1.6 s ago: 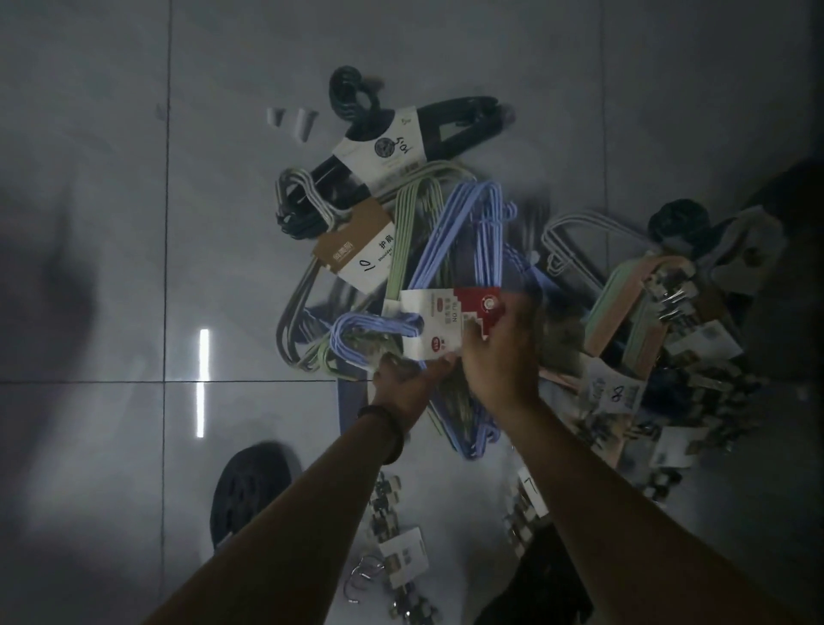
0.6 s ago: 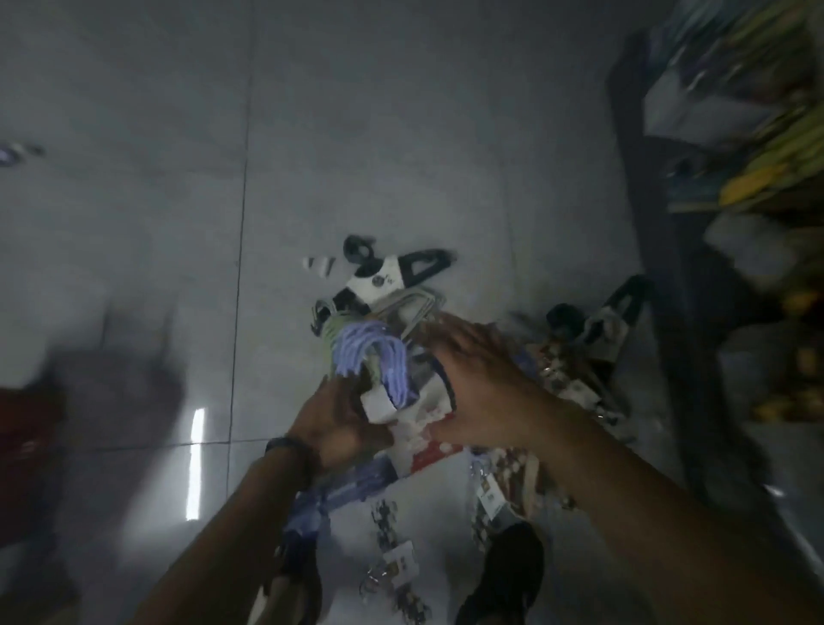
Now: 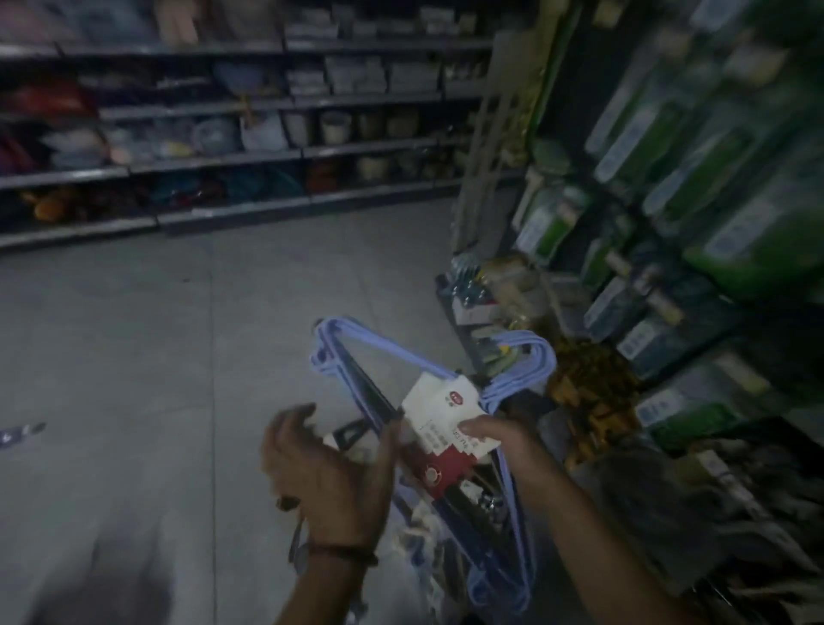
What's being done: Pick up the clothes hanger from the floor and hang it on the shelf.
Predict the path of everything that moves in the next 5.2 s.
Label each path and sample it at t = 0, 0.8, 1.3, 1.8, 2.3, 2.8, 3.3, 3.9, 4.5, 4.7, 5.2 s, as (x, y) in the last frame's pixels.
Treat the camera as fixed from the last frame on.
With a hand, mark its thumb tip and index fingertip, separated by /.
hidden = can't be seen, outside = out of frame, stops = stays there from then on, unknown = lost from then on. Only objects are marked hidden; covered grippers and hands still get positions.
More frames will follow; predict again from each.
blue hanger pack with red and white label: (442, 442) outside outside hidden outside outside hidden hidden hidden hidden hidden
green hanger pack with white label: (403, 469) outside hidden hidden hidden hidden hidden hidden hidden hidden hidden
left hand: (408, 420)/(327, 397) outside unknown

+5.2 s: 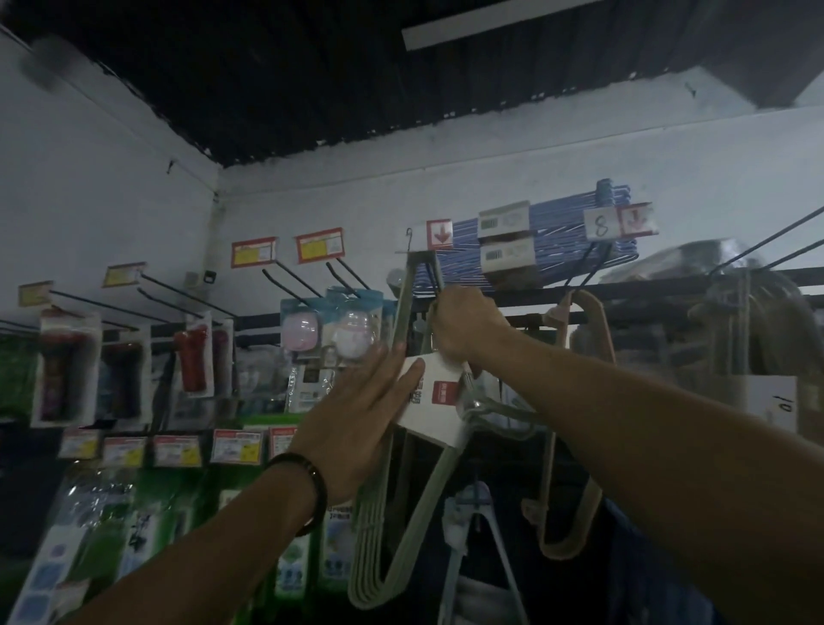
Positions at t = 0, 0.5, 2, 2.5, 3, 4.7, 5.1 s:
green hanger pack with white label: (422, 410) (436, 422) hidden hidden hidden hidden hidden
left hand: (365, 419)/(414, 355) (428, 466)/(428, 403) unknown
right hand: (436, 322)/(448, 317) (450, 372)/(459, 360) unknown

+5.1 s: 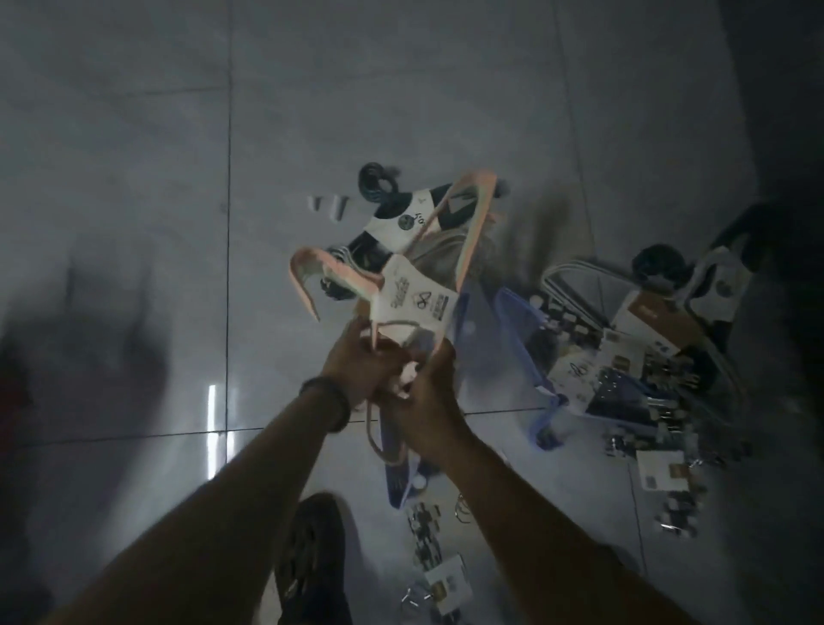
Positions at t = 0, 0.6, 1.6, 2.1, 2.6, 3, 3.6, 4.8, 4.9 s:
peach and mint hanger pack: (415, 299) (396, 294) (489, 350) hidden hidden hidden hidden hidden hidden
gray hanger pack with brown and white label: (444, 247) (379, 323) (382, 443) hidden hidden hidden hidden hidden hidden
left hand: (410, 347)/(403, 328) (365, 307)/(353, 305) (388, 422)/(386, 341) unknown
right hand: (399, 353)/(408, 336) (360, 347)/(367, 345) (540, 355)/(506, 245) unknown

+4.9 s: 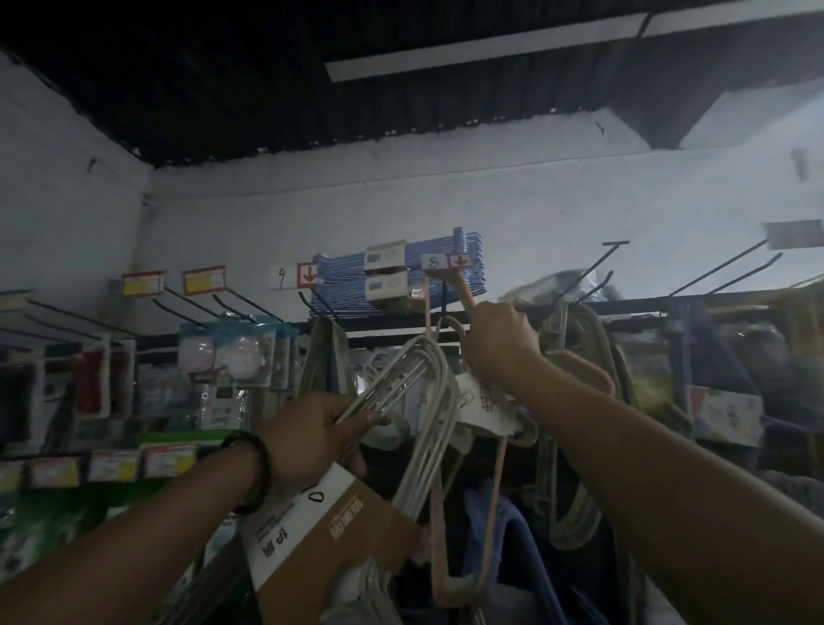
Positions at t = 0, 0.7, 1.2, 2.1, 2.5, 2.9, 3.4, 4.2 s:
peach and mint hanger pack: (479, 410) (441, 419) (474, 425) (474, 425) (474, 425) (474, 425) (474, 425) hidden
gray hanger pack with brown and white label: (324, 535) (376, 546) (544, 603) (686, 404) (659, 407) (616, 424) (641, 419) hidden
left hand: (378, 408)/(389, 419) (395, 427)/(389, 460) (503, 415)/(504, 446) (662, 324)/(621, 296) (636, 355)/(603, 306) (593, 412)/(574, 358) (627, 403)/(612, 388) unknown
right hand: (472, 330)/(481, 328) (461, 368)/(470, 379) (531, 404)/(551, 415) (650, 307)/(649, 302) (617, 309)/(635, 312) (622, 350)/(616, 349) (617, 352)/(628, 324) unknown

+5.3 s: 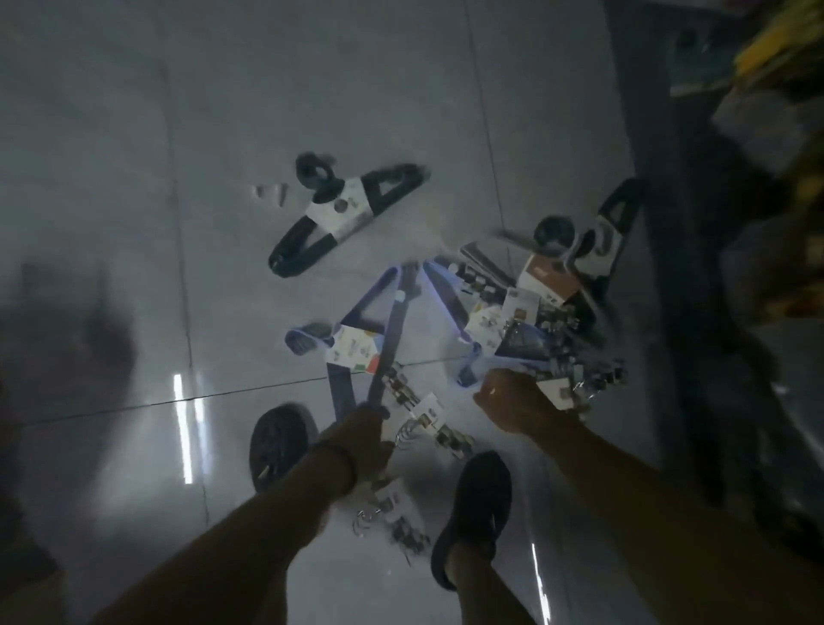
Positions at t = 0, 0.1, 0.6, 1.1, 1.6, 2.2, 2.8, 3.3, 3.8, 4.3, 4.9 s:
blue hanger pack with colorful label marked 8: (485, 325) (485, 325) (485, 325) (428, 343) (356, 345) (349, 346) (342, 340) (343, 342) (459, 366) hidden hidden
blue hanger pack with colorful label: (357, 349) (357, 349) (357, 349) (357, 349) (382, 334) (360, 381) (353, 375) (343, 376) (409, 296) hidden hidden
right hand: (476, 393)/(485, 396) (458, 390)/(474, 376) (439, 392)/(464, 383) (423, 338)/(429, 353) (342, 329)/(334, 351) (361, 347)/(368, 349) (347, 365)/(353, 366) (353, 384)/(357, 387) (499, 363)/(468, 186) unknown

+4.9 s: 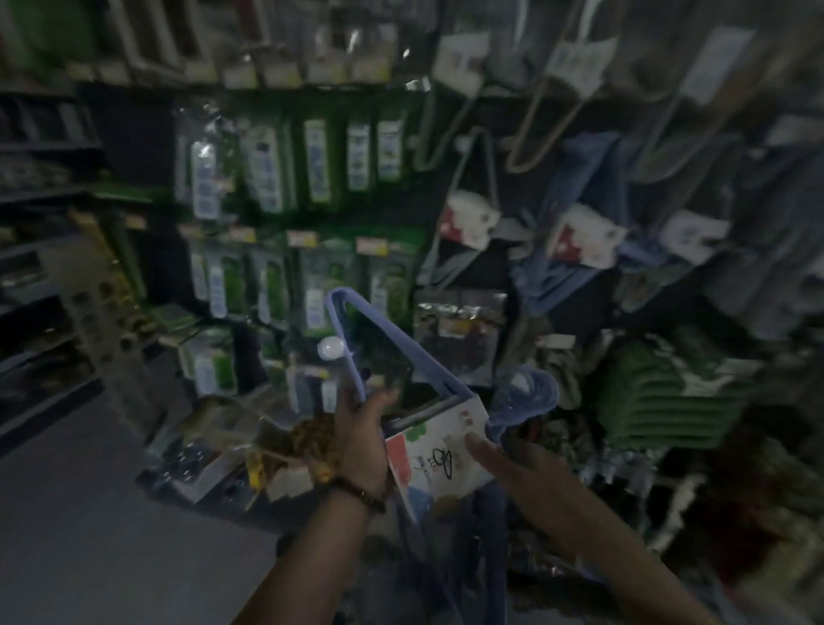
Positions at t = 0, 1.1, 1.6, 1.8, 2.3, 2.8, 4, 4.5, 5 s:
blue hanger pack with colorful label marked 8: (440, 457) outside outside outside outside outside outside outside outside
blue hanger pack with colorful label: (418, 412) outside outside outside outside outside (812, 115) outside outside
left hand: (398, 386)/(384, 391) outside outside unknown
right hand: (467, 436)/(480, 472) outside outside unknown

